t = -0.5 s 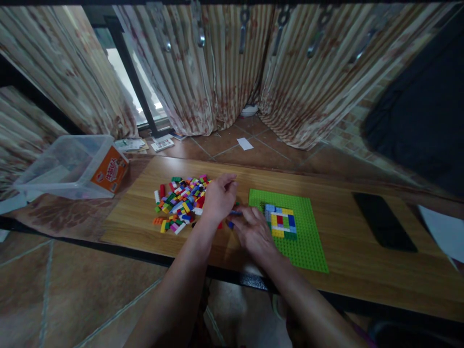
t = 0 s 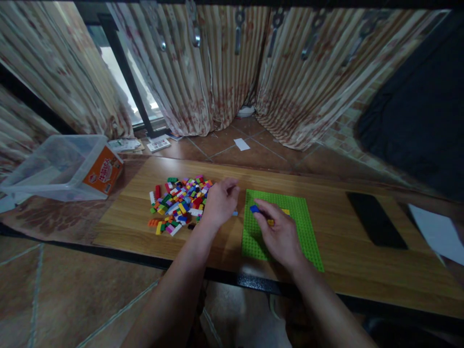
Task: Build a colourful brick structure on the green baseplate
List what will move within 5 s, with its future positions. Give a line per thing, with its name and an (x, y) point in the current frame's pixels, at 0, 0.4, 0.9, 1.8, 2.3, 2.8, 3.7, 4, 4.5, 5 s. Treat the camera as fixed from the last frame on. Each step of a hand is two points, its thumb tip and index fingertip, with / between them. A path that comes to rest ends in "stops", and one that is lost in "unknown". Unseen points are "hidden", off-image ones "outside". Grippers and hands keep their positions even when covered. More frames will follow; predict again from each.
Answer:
dark blue brick: (254, 209) (291, 205) (287, 206) (279, 208) stops
left hand: (238, 189)/(242, 185) (252, 201)/(258, 198) (256, 206)/(261, 201) (260, 211)/(265, 206) (259, 212)/(265, 207) (267, 216)/(273, 208) (264, 215)/(269, 200) (262, 214)/(266, 197) (264, 217)/(267, 203) (265, 217)/(267, 202)
right hand: (258, 215)/(253, 202) (287, 210)/(286, 199) (282, 209)/(286, 203) (278, 210)/(276, 208) (278, 211)/(275, 207) (277, 210)/(273, 207) (289, 201)/(282, 201) (282, 203)/(276, 205) (282, 205)/(274, 206) (290, 203)/(281, 203)

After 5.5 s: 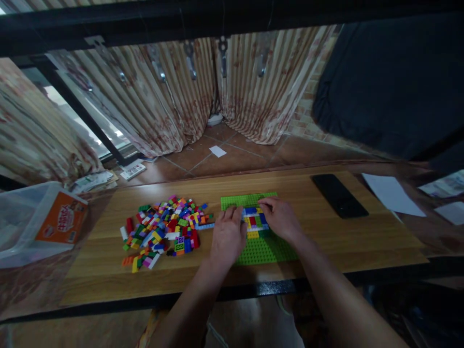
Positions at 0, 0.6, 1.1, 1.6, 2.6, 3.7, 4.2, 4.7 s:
left hand: (244, 223)/(243, 208) (262, 234)/(252, 211) (258, 232)/(251, 210) (256, 230)/(250, 208) (255, 229)/(250, 207) (255, 229)/(250, 208) (238, 227)/(243, 221) (247, 217)/(247, 208)
right hand: (262, 204)/(255, 205) (258, 207)/(254, 207) (322, 187)/(342, 181) (319, 194)/(347, 188) (323, 189)/(344, 186) (352, 174)/(356, 171) (236, 216)/(234, 216) (248, 198)/(243, 199)

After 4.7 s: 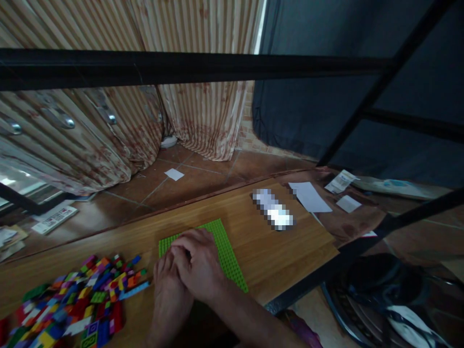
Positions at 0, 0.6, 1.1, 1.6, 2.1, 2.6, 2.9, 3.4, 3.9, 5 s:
left hand: (187, 263)/(189, 251) (198, 260)/(189, 244) (198, 259)/(189, 243) (198, 258)/(189, 243) (197, 258)/(189, 244) (197, 260)/(191, 244) (197, 260)/(190, 243) (198, 259)/(191, 243) (198, 259)/(190, 243) (182, 261)/(185, 240)
right hand: (177, 247)/(172, 250) (297, 218)/(288, 210) (296, 216)/(287, 207) (293, 209)/(286, 202) (271, 205)/(269, 199) (262, 204)/(263, 198) (278, 199)/(280, 195) (286, 210)/(280, 203) (286, 203)/(281, 197) (201, 254)/(193, 239)

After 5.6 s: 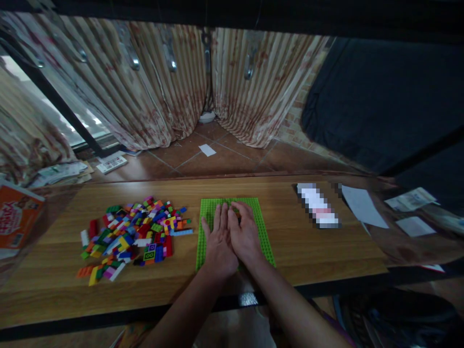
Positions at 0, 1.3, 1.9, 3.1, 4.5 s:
left hand: (238, 234)/(234, 211) (209, 217)/(207, 199) (218, 225)/(221, 208) (223, 225)/(223, 212) (223, 225)/(224, 212)
right hand: (232, 212)/(229, 205) (251, 205)/(249, 202) (236, 217)/(230, 210) stops

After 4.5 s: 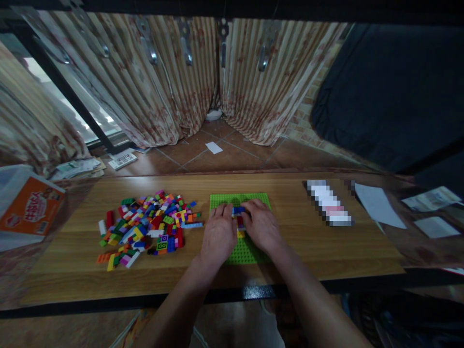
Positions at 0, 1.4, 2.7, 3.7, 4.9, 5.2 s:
left hand: (232, 219)/(233, 206) (231, 220)/(232, 204) (226, 218)/(229, 212) (228, 220)/(231, 210) (202, 205)/(206, 192) (172, 195)/(171, 183)
right hand: (244, 214)/(239, 208) (248, 207)/(244, 209) (246, 208)/(244, 211) (245, 208)/(242, 208) (246, 204)/(245, 205) (221, 213)/(218, 214)

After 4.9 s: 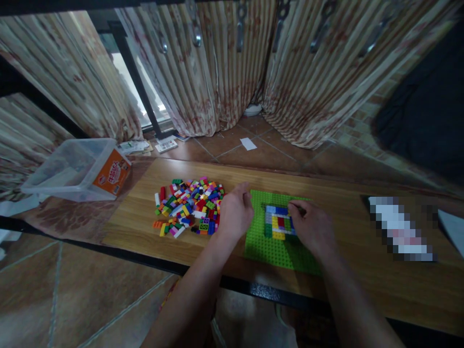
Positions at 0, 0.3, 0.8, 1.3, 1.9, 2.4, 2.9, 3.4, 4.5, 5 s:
small orange brick: (231, 207) (231, 207) (231, 207) (234, 204) (237, 200) (270, 199) (278, 206) (317, 204) (289, 210) (289, 210)
left hand: (247, 196)/(251, 184) (222, 180)/(222, 169) (205, 175)/(202, 165) (203, 174)/(200, 166) (225, 178)/(219, 170) (274, 202)/(267, 197) (284, 207)/(275, 199) (271, 207)/(269, 201) (272, 214)/(274, 204) (271, 215)/(274, 204)
right hand: (292, 204)/(288, 205) (267, 207)/(261, 208) (235, 219)/(230, 214) (229, 213)/(227, 206) (236, 204)/(234, 196) (272, 202)/(265, 194) (280, 210)/(275, 206) (320, 208)/(313, 204) (292, 211)/(285, 209) (291, 212)/(285, 210)

